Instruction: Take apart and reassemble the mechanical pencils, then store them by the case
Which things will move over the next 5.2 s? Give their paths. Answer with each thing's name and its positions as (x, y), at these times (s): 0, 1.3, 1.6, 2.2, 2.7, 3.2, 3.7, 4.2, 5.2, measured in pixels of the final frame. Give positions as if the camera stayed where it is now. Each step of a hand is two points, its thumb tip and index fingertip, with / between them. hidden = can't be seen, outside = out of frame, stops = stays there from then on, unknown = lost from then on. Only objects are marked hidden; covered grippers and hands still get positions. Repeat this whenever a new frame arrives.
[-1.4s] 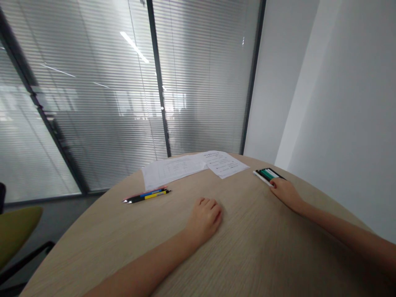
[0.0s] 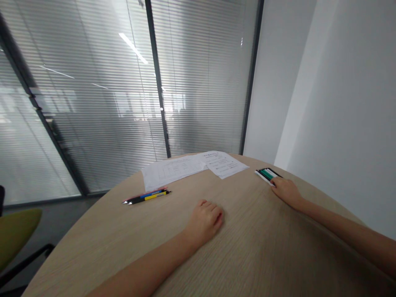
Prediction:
white pen: (265, 179) (258, 176) (253, 177) (239, 188) (247, 191) (247, 190) (248, 194) (244, 193) (244, 197)
left hand: (220, 216)/(220, 219) (221, 217)/(220, 221) (221, 218)/(220, 221) (222, 219)/(221, 208) (224, 219)/(218, 203) stops
right hand: (273, 185)/(272, 184) (263, 178)/(261, 178) (256, 179)/(251, 176) (235, 167)/(235, 173) (241, 162)/(252, 176) (241, 156)/(249, 178) (240, 163)/(250, 178) (237, 162)/(246, 180) (236, 167)/(247, 181)

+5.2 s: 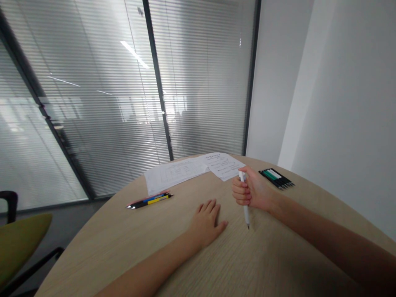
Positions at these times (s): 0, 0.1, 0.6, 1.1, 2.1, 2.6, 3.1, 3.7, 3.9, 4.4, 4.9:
white pen: (245, 200) (245, 201) (243, 199) (241, 198) (267, 175) (262, 176) (258, 176) (266, 180) stops
right hand: (236, 170)/(248, 184) (237, 169)/(248, 185) (235, 168)/(245, 187) (238, 166)/(240, 188) (268, 177)/(264, 177) (267, 177)/(263, 178) (262, 177)/(262, 178) (272, 187)/(275, 191) (274, 187)/(276, 191) (277, 188)/(279, 190) (278, 188)/(281, 190)

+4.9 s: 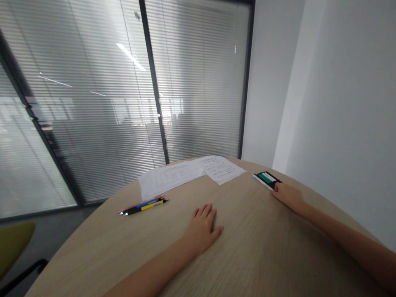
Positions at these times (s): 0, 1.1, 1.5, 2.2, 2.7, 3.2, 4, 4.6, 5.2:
yellow and black mechanical pencil: (146, 207) (146, 207) (146, 207) (153, 211) (159, 211) (165, 189) (161, 192) (165, 191) (167, 195)
left hand: (221, 228)/(216, 211) (220, 227)/(217, 212) (182, 201)/(180, 193) (164, 205)/(166, 207) (159, 211)/(163, 211) (171, 178)/(169, 181) (151, 162)/(155, 182) (161, 164)/(160, 183) (167, 169)/(164, 185)
right hand: (273, 191)/(276, 193) (228, 239)/(221, 216) (228, 239)/(221, 216) unknown

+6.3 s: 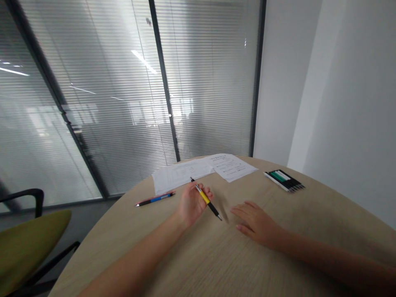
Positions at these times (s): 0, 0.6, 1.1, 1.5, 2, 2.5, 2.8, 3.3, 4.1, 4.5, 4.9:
yellow and black mechanical pencil: (207, 200) (224, 199) (231, 203) (232, 204) (229, 204) (228, 203) (228, 205) (225, 201) stops
left hand: (198, 181)/(200, 187) (214, 193)/(218, 195) (221, 209)/(222, 207) (221, 207)/(221, 217) (218, 202)/(215, 219) (217, 201)/(213, 217) (217, 201)/(213, 219) (213, 198)/(213, 210) stops
right hand: (237, 227)/(230, 214) (244, 204)/(246, 214) (249, 193)/(254, 206) (249, 193)/(256, 206) (248, 195)/(254, 208) (249, 195)/(247, 201) (247, 196)/(255, 211) (246, 197)/(244, 201) (247, 197)/(251, 208) (248, 196)/(248, 205) (247, 198)/(247, 204)

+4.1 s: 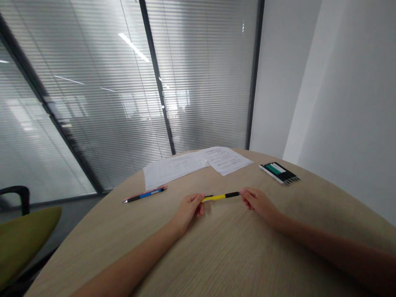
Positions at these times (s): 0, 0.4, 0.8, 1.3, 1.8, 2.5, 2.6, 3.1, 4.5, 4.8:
right hand: (240, 191)/(244, 203) (241, 190)/(241, 199) (240, 192)/(240, 198) (241, 191)/(243, 201) (239, 192)/(239, 191) (247, 186)/(246, 185) (248, 185)/(246, 184) (243, 189)/(243, 187) (244, 187)/(244, 185) (246, 185)/(248, 186)

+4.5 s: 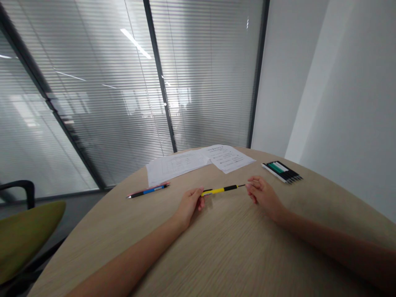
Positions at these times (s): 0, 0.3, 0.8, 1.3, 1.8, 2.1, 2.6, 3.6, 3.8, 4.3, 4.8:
yellow and black mechanical pencil: (217, 191) (217, 190) (217, 190) (215, 186) (214, 186) (214, 186) (217, 191) (206, 184) (204, 181) (214, 192) (217, 196)
small metal pencil tip cone: hidden hidden hidden (251, 185) (248, 190) hidden hidden (248, 192) stops
thin black inner lead tube: (242, 186) (242, 183) (242, 184) (238, 178) (236, 179) (237, 180) (240, 186) (238, 180) (239, 178) stops
left hand: (206, 187)/(206, 200) (205, 187)/(205, 200) (205, 187)/(206, 199) (203, 185)/(206, 196) (201, 184)/(205, 195) (201, 185)/(205, 195) (203, 187)/(205, 198) (193, 182)/(197, 191) (192, 181)/(196, 190) (205, 190)/(206, 197) (208, 201)/(211, 197)
right hand: (246, 185)/(247, 183) (249, 182)/(251, 183) (248, 184)/(245, 184) (247, 186)/(248, 185) (247, 193)/(245, 192) (248, 191)/(245, 188) (247, 188)/(243, 187) (252, 181)/(251, 183) stops

